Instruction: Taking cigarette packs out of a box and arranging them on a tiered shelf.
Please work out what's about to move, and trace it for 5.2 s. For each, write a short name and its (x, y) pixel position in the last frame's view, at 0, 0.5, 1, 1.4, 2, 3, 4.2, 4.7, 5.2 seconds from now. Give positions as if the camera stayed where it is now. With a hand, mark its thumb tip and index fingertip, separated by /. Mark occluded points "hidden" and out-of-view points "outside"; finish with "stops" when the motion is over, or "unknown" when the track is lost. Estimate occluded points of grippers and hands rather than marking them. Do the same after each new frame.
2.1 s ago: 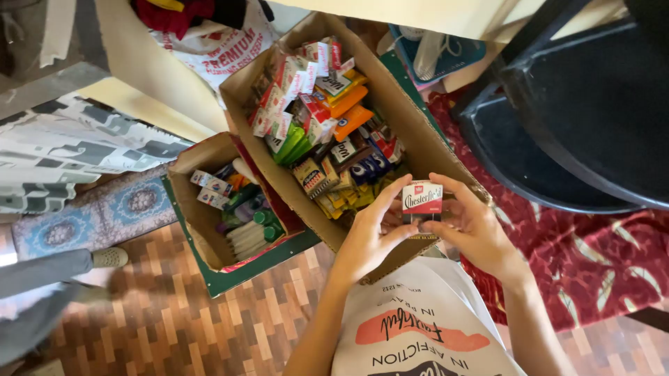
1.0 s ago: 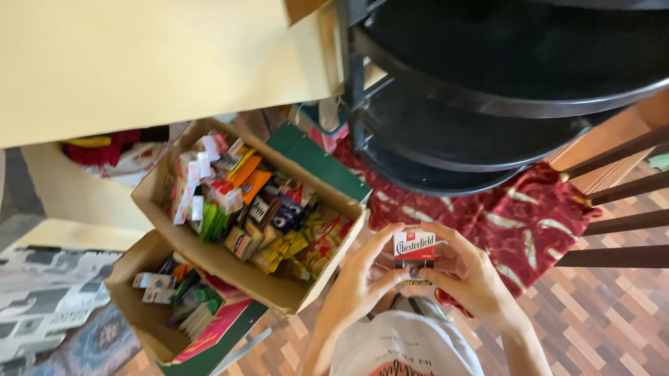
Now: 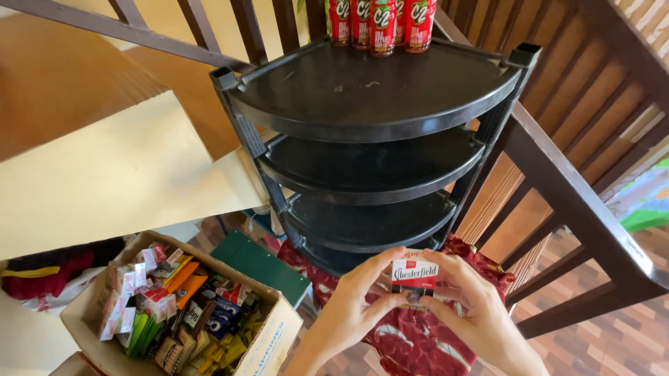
red and white Chesterfield cigarette pack: (414, 280) (426, 211) (400, 143) (372, 91) (360, 70) (336, 35) (335, 48) stops
left hand: (403, 299)/(400, 247) (410, 234)/(414, 175) (387, 165)/(389, 104) (363, 110)/(362, 48) (357, 90)/(352, 31) (331, 46)/(330, 3) (331, 61)/(327, 25) (325, 54)/(326, 29) (321, 54)/(324, 30)
right hand: (424, 302)/(421, 249) (441, 235)/(443, 181) (416, 166)/(418, 112) (387, 111)/(388, 56) (372, 86)/(369, 33) (356, 43)/outside (355, 71)/(349, 40) (349, 76)/(341, 38) (348, 76)/(341, 41)

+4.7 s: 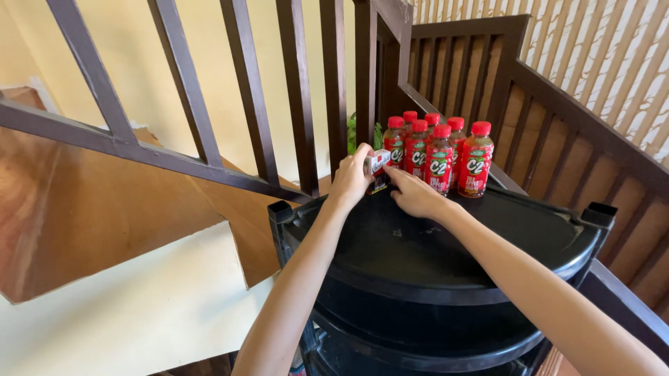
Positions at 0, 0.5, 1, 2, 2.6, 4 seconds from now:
left hand: (372, 175)/(373, 156) (367, 175)/(371, 156) (361, 180)/(364, 153) (374, 189)/(368, 156) stops

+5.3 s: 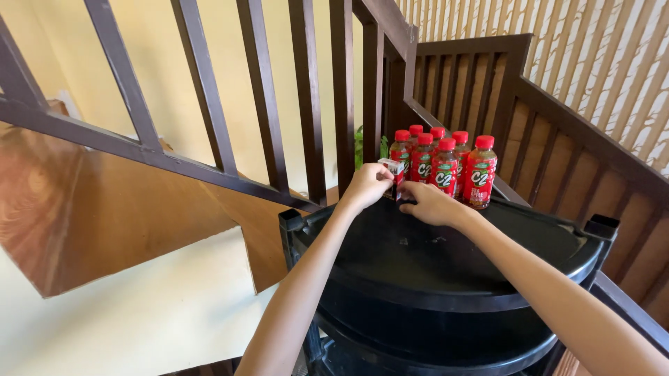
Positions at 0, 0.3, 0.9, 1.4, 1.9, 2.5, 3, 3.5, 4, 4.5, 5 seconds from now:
red and white Chesterfield cigarette pack: (392, 178) (398, 188) (384, 151) stops
red and white Chesterfield cigarette pack: hidden hidden hidden hidden hidden outside (170, 364) (182, 354) (187, 357) (191, 363) outside
left hand: (389, 182)/(390, 179) (403, 183)/(401, 182) (387, 262)/(385, 258) outside outside outside outside/(153, 367) outside/(166, 359) outside/(173, 364) outside/(160, 351) outside/(181, 353)
right hand: (403, 209)/(400, 187) (408, 196)/(406, 193) (392, 271)/(393, 262) outside outside outside outside/(186, 371) outside/(193, 356) (196, 365)/(200, 361) (192, 369)/(200, 358) outside/(208, 346)

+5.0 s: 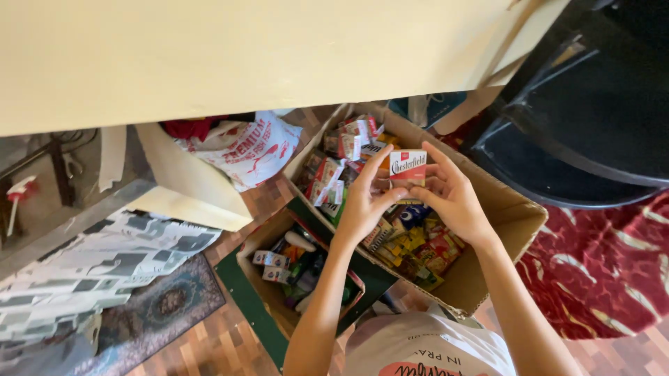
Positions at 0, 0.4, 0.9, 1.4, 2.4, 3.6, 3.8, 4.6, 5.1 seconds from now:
red and white Chesterfield cigarette pack: (408, 173) (480, 212) (595, 230) outside outside outside outside outside outside
left hand: (404, 191)/(388, 146) (469, 227)/(465, 178) (569, 245)/(579, 188) outside outside outside outside outside outside
right hand: (415, 193)/(426, 143) (481, 230)/(498, 185) (585, 248)/(612, 203) outside outside outside outside outside outside

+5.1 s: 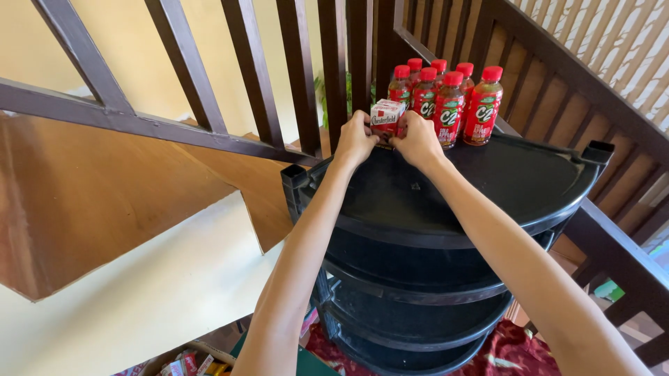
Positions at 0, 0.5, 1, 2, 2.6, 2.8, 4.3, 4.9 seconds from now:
red and white Chesterfield cigarette pack: (385, 125) (384, 126) (384, 126) (359, 161) stops
left hand: (378, 138)/(369, 121) (378, 140)/(369, 121) (377, 142)/(369, 121) (393, 158)/(392, 152) (332, 322)/(330, 316) (299, 366)/(298, 361) outside outside
right hand: (393, 141)/(403, 128) (392, 144)/(402, 129) (390, 145)/(401, 129) (396, 168)/(397, 160) (340, 328)/(339, 317) (309, 369)/(307, 360) outside outside

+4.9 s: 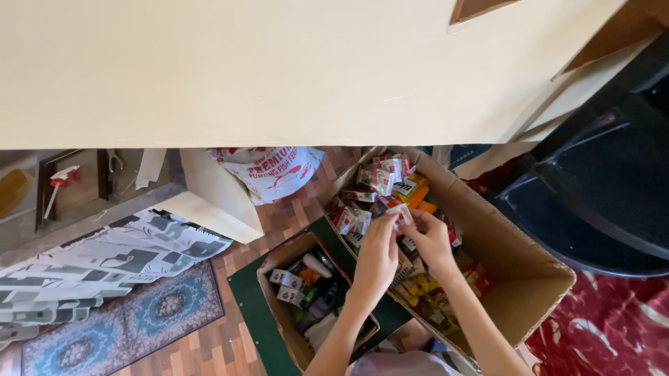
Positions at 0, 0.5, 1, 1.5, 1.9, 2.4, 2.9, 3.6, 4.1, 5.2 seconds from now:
red and white Chesterfield cigarette pack: (400, 219) (476, 265) (553, 301) (656, 333) outside outside hidden outside outside outside
left hand: (390, 239)/(392, 212) (472, 282)/(463, 229) (553, 314)/(561, 267) (656, 344)/outside outside unknown
right hand: (404, 223)/(405, 211) (487, 265)/(489, 233) (559, 316)/(565, 272) (654, 344)/outside outside unknown

